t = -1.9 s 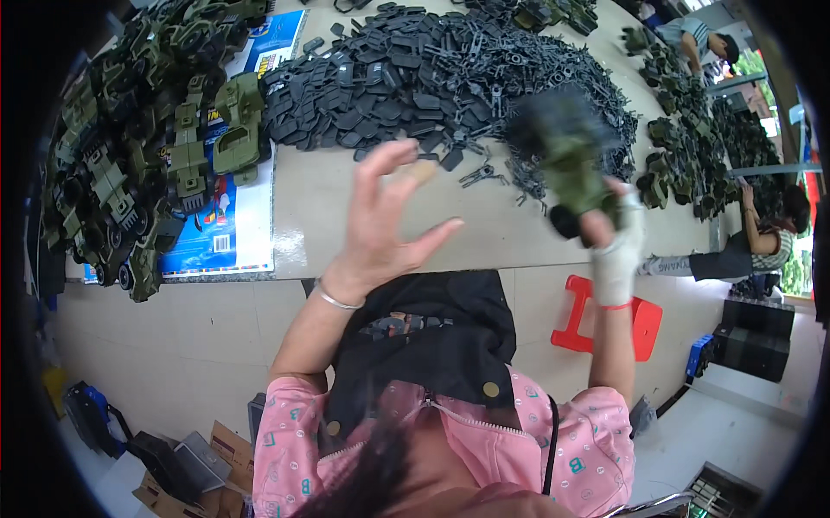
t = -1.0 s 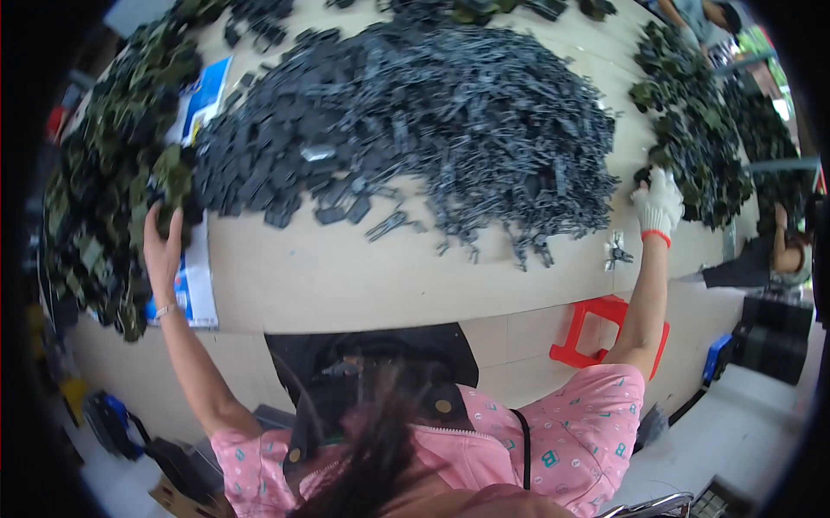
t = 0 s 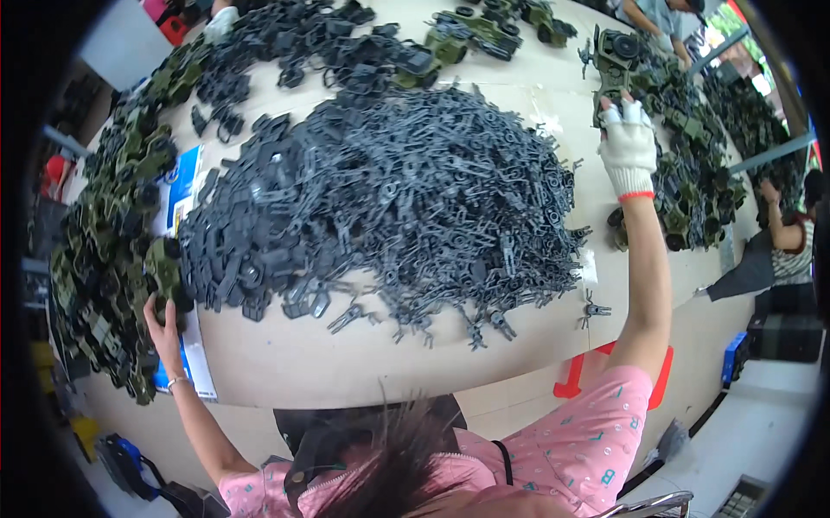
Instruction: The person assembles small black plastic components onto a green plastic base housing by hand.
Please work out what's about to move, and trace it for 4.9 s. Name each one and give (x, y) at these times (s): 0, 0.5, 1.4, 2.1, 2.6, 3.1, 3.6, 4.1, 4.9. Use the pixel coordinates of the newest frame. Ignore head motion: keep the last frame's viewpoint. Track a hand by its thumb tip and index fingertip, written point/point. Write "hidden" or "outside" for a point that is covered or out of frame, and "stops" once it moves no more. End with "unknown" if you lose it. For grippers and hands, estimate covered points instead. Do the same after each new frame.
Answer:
green toy jeep body: (616, 71) (417, 47) (264, 84) stops
green toy jeep body: (165, 272) (167, 274) (154, 321) (199, 362) (227, 366) (255, 366) (265, 361) (276, 371) (291, 369)
black plastic door panel piece: hidden hidden hidden (217, 364) (267, 313) (239, 301) (226, 319) (236, 336) (243, 337)
small gray plastic toy gun: hidden hidden hidden hidden hidden hidden hidden (362, 307) (258, 351)
left hand: (167, 303)/(155, 293) (193, 294)/(160, 283) (184, 346)/(150, 342) (226, 380)/(196, 350) (203, 342)/(188, 322) (230, 346)/(220, 326) (238, 344)/(201, 317) (247, 367)/(225, 344) (275, 368)/(235, 358)
right hand: (611, 128)/(603, 98) (402, 110)/(450, 54) (201, 258)/(197, 242) (215, 366)/(199, 346) (267, 319)/(269, 308) (239, 310)/(253, 293) (234, 321)/(240, 303) (381, 327)/(371, 304) (244, 369)/(263, 347)

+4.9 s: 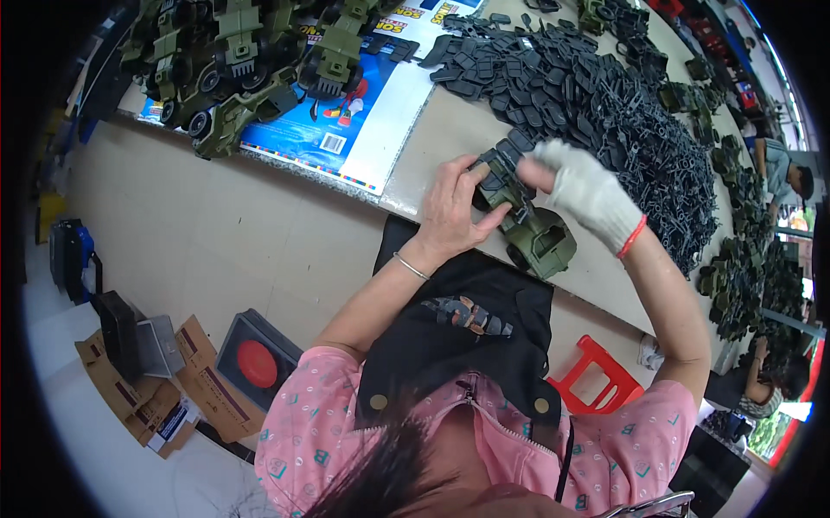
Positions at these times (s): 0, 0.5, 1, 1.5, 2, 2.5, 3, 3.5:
green toy jeep body: (524, 216) (520, 219) (546, 5) outside stops
green toy jeep body: hidden hidden hidden hidden (438, 140) (484, 148) stops
black plastic door panel piece: hidden hidden hidden hidden hidden hidden (544, 55) (584, 131)
left hand: (497, 206)/(482, 167) (503, 213)/(485, 167) (449, 13)/outside outside (407, 208)/(393, 143) (441, 98)/(433, 64) (530, 54)/(536, 54) (446, 203)/(444, 140)
right hand: (514, 183)/(526, 178) (469, 171)/(471, 127) (553, 44)/(570, 11) (540, 52)/(538, 45) (534, 76)/(520, 65) (524, 80)/(516, 66) (565, 105)/(569, 75) (588, 140)/(578, 134)

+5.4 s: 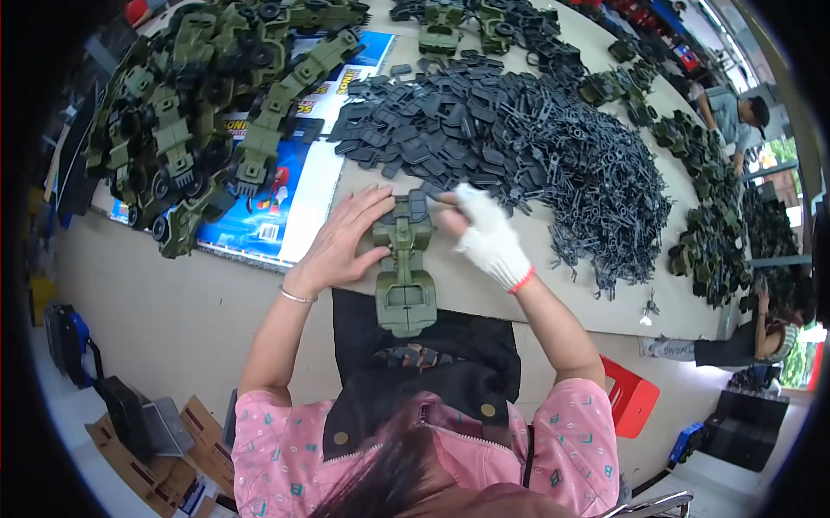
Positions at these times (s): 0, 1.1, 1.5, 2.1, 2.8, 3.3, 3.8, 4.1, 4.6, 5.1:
green toy jeep body: (405, 265) (448, 250) (444, 260) (390, 158) (390, 43) stops
green toy jeep body: (323, 60) (323, 60) (323, 60) (323, 60) (298, 77) (326, 178) (372, 200) (372, 200) (372, 200) (438, 259)
black plastic door panel piece: (409, 206) (416, 199) (390, 171) (351, 131) hidden hidden hidden hidden hidden hidden
black plastic door panel piece: hidden hidden hidden hidden hidden hidden (419, 140) (425, 199) (474, 228) (496, 192)
small gray plastic toy gun: (434, 197) (441, 221) hidden hidden hidden hidden hidden hidden hidden hidden
left hand: (380, 254)/(394, 205) (422, 252)/(400, 210) (426, 253)/(394, 207) (380, 174)/(327, 132) (339, 65)/(348, 25) (359, 199)/(275, 183) (372, 242)/(349, 223) (424, 221)/(434, 211) (412, 252)/(380, 216) (374, 268)/(423, 241)
right hand: (444, 217)/(448, 200) (426, 205)/(432, 186) (375, 211)/(370, 178) (404, 203)/(401, 113) (436, 105)/(432, 99) (426, 133)/(412, 114) (425, 144)/(422, 132) (442, 203)/(433, 175) (482, 230)/(479, 220) (506, 179)/(500, 177)

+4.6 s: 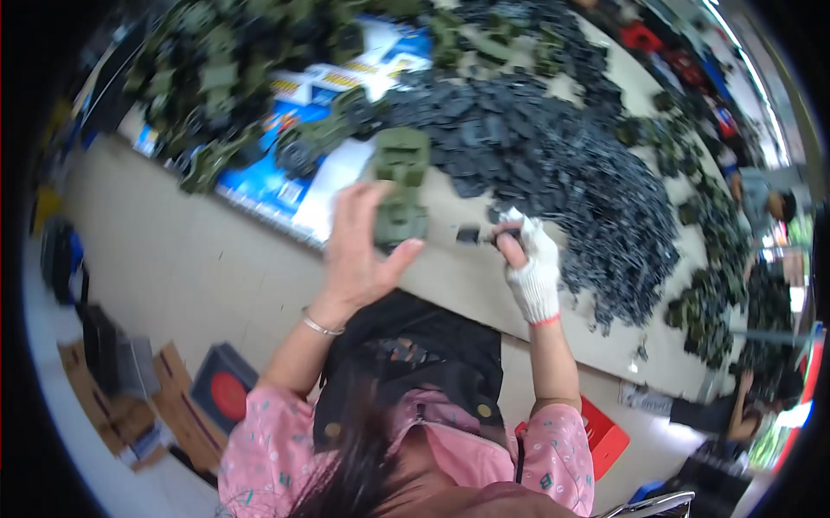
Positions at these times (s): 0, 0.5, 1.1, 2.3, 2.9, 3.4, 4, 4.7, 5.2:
green toy jeep body: (399, 185) (448, 256) (422, 284) (444, 251) (445, 250) (445, 250) (450, 245) (461, 248) (457, 260)
black plastic door panel piece: (489, 234) (517, 205) (475, 218) (475, 192) (465, 189) (468, 194) (441, 191) (448, 197) (432, 187)
small gray plastic toy gun: hidden hidden hidden hidden hidden hidden (513, 246) (462, 215) (452, 201)
left hand: (425, 242)/(403, 199) (384, 251)/(437, 234) (415, 255)/(440, 220) (443, 212)/(444, 193) (441, 216)/(439, 190) (428, 237)/(461, 197) (427, 234)/(437, 191) (442, 236)/(427, 184) (440, 240)/(424, 192)
right hand: (496, 237)/(495, 228) (528, 194)/(524, 192) (482, 224)/(485, 212) (484, 206)/(495, 207) (478, 211)/(490, 197) (558, 183)/(568, 184) (526, 270)/(526, 251) (463, 224)/(468, 203) (413, 186)/(432, 177)

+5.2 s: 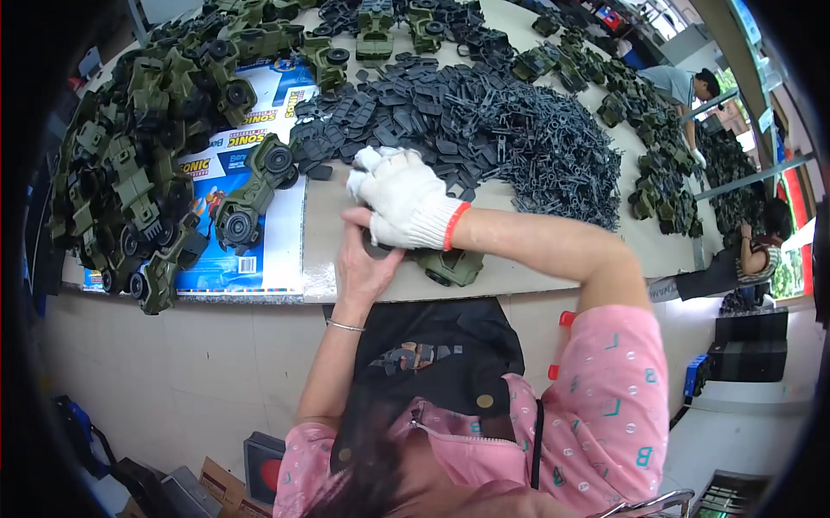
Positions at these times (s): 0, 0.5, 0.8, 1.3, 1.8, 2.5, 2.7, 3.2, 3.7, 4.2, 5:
green toy jeep body: (425, 254) (437, 255) (394, 206) (388, 17) (387, 36) (387, 36) (387, 36) (387, 36) (387, 36) (387, 36) hidden
green toy jeep body: (255, 192) (255, 192) (255, 192) (255, 192) (338, 246) (363, 244) (360, 250) (361, 252) (383, 253) (381, 254) (381, 263)
black plastic door panel piece: (374, 199) (355, 197) (344, 196) hidden hidden hidden hidden hidden hidden hidden hidden
black plastic door panel piece: hidden hidden hidden hidden hidden hidden hidden (312, 139) (385, 181) (364, 186) (363, 209)
small gray plastic toy gun: (398, 203) (383, 195) (374, 190) hidden hidden hidden hidden hidden hidden hidden hidden
left hand: (402, 243)/(367, 207) (408, 248)/(374, 215) (377, 220)/(324, 201) (263, 199)/(228, 169) (309, 265)/(311, 262) (335, 241)/(323, 200) (336, 249)/(326, 209) (338, 250)/(331, 210) (360, 235)/(360, 196) (361, 237)/(351, 196) (359, 255)/(354, 205)
right hand: (357, 207)/(370, 190) (358, 228)/(343, 200) (396, 237)/(376, 156) (395, 30)/outside (347, 134)/(357, 120) (328, 145)/(334, 128) (320, 155)/(328, 131) (324, 148)/(322, 128) (392, 189)/(389, 184) (384, 196)/(396, 184) (483, 197)/(479, 179)

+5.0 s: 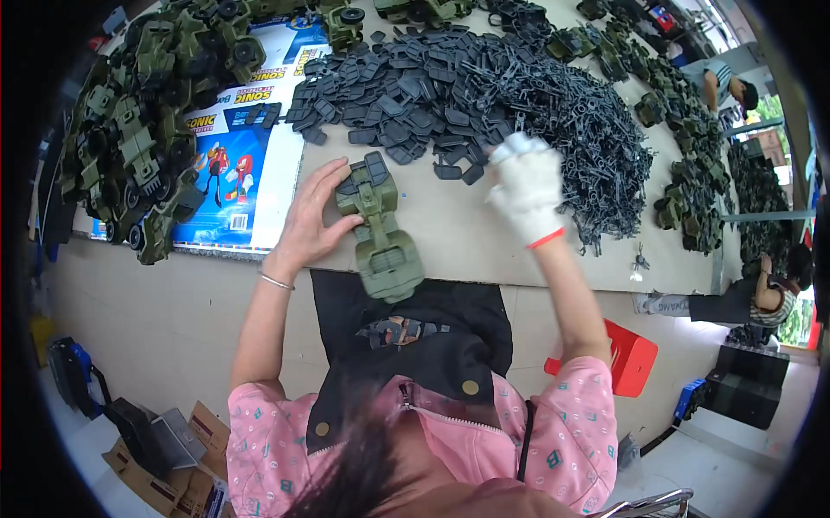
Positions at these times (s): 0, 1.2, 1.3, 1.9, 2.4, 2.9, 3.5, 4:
green toy jeep body: (379, 231) (448, 209) (453, 209) (471, 225) (405, 159) outside outside outside
black plastic door panel piece: (364, 172) (385, 171) (390, 169) (344, 158) (300, 149) hidden hidden hidden
left hand: (355, 219)/(354, 167) (399, 217)/(368, 180) (403, 218)/(372, 180) (407, 222)/(374, 191) (340, 177)/(295, 160) (273, 1)/outside outside (231, 9)/outside
right hand: (497, 177)/(495, 158) (394, 186)/(414, 178) (390, 139)/(408, 151) (346, 190)/(333, 162) (324, 194)/(307, 109) outside (297, 8)/outside outside

